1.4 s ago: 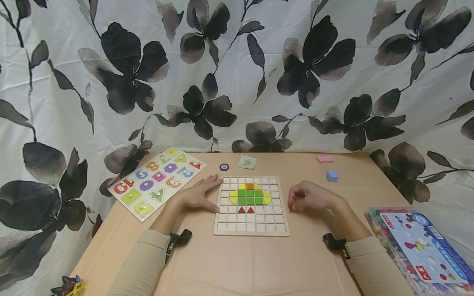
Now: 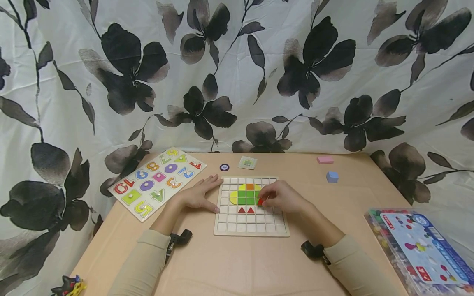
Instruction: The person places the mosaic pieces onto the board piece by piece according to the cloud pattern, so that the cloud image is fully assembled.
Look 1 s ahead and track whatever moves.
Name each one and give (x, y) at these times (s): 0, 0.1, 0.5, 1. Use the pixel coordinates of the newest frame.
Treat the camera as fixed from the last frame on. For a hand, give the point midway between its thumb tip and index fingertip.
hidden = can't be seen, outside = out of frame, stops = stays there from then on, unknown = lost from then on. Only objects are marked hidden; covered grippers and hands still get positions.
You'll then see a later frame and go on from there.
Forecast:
right hand: (259, 204) (258, 206) (257, 212) (257, 213)

